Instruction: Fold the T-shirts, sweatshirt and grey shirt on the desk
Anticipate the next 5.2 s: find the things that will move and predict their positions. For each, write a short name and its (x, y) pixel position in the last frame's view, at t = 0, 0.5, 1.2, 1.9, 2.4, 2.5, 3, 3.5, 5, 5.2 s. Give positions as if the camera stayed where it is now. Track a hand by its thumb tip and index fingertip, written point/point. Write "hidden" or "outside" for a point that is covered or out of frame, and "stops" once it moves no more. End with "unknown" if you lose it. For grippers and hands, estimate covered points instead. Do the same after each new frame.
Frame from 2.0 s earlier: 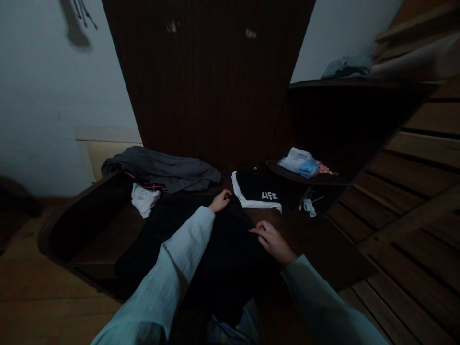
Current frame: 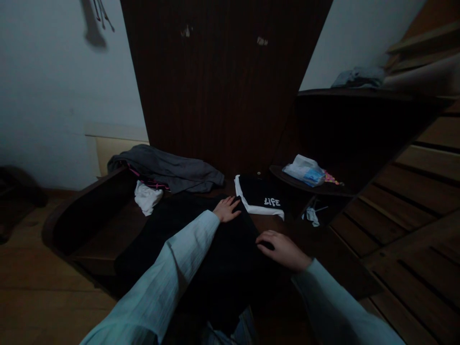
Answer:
black Nike sweatshirt: (214, 253) (213, 254) (200, 254) (195, 255) (193, 263) (192, 260) (201, 265) (196, 262) (201, 261) (201, 259)
left hand: (241, 212)/(239, 201) (235, 209)/(237, 204) (173, 216)/(175, 217) (151, 232)/(147, 231) (153, 235)/(152, 226) (152, 235)/(153, 224) (186, 251)/(194, 232) (163, 261)/(169, 253) (190, 266)/(187, 245) (192, 245)/(186, 242)
right hand: (259, 245)/(254, 245) (227, 207)/(225, 197) (221, 217)/(222, 206) (221, 217)/(223, 207) (181, 225)/(177, 224) (175, 228)/(172, 228) (182, 215)/(183, 219) (186, 204)/(187, 204) (199, 202)/(193, 200) (194, 203)/(191, 199)

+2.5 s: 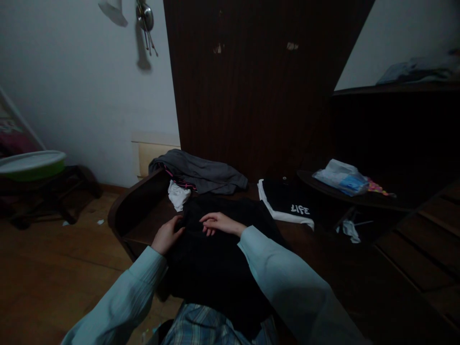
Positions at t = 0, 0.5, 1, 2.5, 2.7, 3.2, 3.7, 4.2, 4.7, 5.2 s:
black Nike sweatshirt: (217, 257) (226, 262) stops
left hand: (183, 229)/(184, 220) (212, 247)/(219, 230) (192, 253)/(197, 246) (216, 262)/(212, 242) (218, 242)/(212, 239) (219, 207)/(218, 207) (224, 208)/(222, 200) stops
right hand: (203, 225)/(200, 224) (209, 214)/(209, 217) (212, 204)/(212, 204) (224, 204)/(218, 201) (218, 204)/(216, 200) (227, 201)/(222, 199) (226, 203)/(221, 201) (224, 204)/(219, 204) (223, 204)/(219, 204) (227, 198)/(223, 199)

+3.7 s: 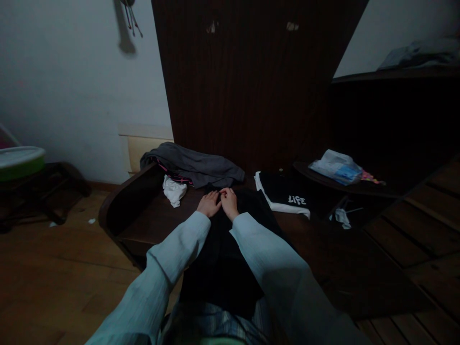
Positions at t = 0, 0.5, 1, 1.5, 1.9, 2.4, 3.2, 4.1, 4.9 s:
black Nike sweatshirt: (221, 253) (222, 255) (221, 253) (223, 253) (237, 251) (240, 251) (235, 248) (233, 253) (230, 253)
left hand: (222, 201)/(220, 193) (222, 201)/(219, 193) (221, 201)/(220, 194) (224, 202)/(219, 193) (223, 202)/(221, 191) (231, 206)/(237, 204) (234, 194)/(236, 186) (233, 196)/(230, 197) (232, 192)/(236, 191)
right hand: (224, 196)/(219, 194) (222, 197)/(217, 197) (221, 197)/(217, 197) (225, 191)/(220, 192) (262, 195)/(268, 196) (262, 194)/(264, 194) (234, 199)/(232, 201) (272, 265)/(282, 274) (260, 299)/(254, 292)

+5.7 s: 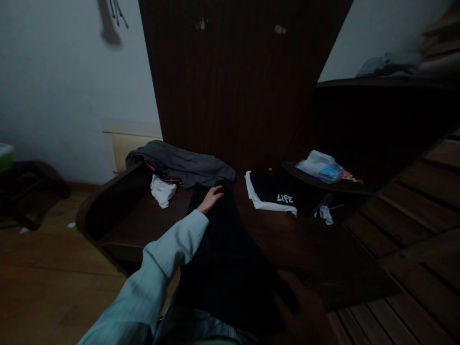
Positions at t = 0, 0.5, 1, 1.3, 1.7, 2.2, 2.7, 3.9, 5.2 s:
black Nike sweatshirt: (224, 255) (221, 256) (220, 255) (222, 255) (220, 257) (222, 258) (219, 259) (216, 258) (221, 258)
left hand: (222, 194)/(223, 187) (224, 201)/(224, 183) (221, 194)/(218, 184) (223, 195)/(221, 184) (222, 195)/(221, 184) (222, 196)/(221, 185) (222, 196)/(221, 185) (223, 199)/(226, 196) (226, 201)/(230, 197)
right hand: (270, 301)/(259, 278) (240, 226)/(237, 223) (235, 203)/(238, 200) (234, 202)/(237, 202) (236, 267)/(235, 259) (253, 260)/(256, 263) (226, 275)/(219, 261) (228, 281)/(232, 278) (215, 296)/(219, 295)

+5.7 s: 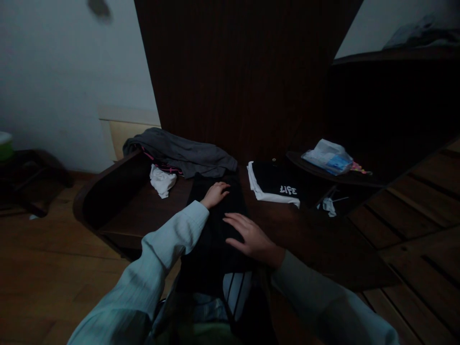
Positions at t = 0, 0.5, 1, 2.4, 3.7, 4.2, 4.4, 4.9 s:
black Nike sweatshirt: (218, 251) (218, 250) (223, 249) (224, 247) (222, 245) (219, 244) stops
left hand: (228, 193)/(231, 188) (220, 221)/(215, 224) (212, 243)/(211, 241) (222, 241)/(217, 248) (222, 248)/(221, 248) (223, 248)/(227, 244) stops
right hand: (227, 244)/(222, 225) (224, 258)/(223, 221) (221, 220)/(223, 215) (216, 197)/(212, 193) (221, 187)/(221, 190) (215, 188)/(211, 184) (214, 189)/(210, 183) (220, 187)/(222, 184)

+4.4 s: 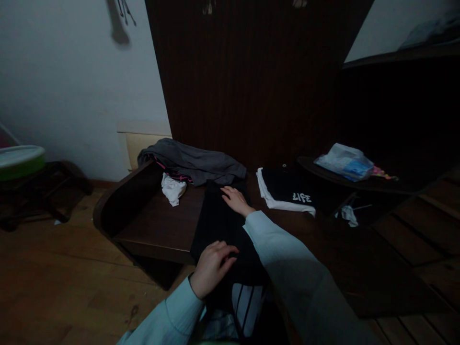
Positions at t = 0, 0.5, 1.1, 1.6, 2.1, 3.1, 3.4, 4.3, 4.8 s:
left hand: (234, 258)/(239, 254) (234, 258)/(238, 254) (234, 259)/(239, 255) (234, 262)/(238, 251) (229, 194)/(227, 199) (229, 191)/(226, 192) (228, 195)/(225, 191) (223, 196)/(219, 188) (228, 196)/(220, 190)
right hand: (224, 196)/(220, 190) (229, 194)/(231, 191) (232, 188)/(232, 191) (240, 187)/(239, 189) (239, 191)/(236, 192) (238, 188)/(237, 190) (237, 192)/(232, 191) (233, 203)/(231, 195) (230, 202)/(233, 194)

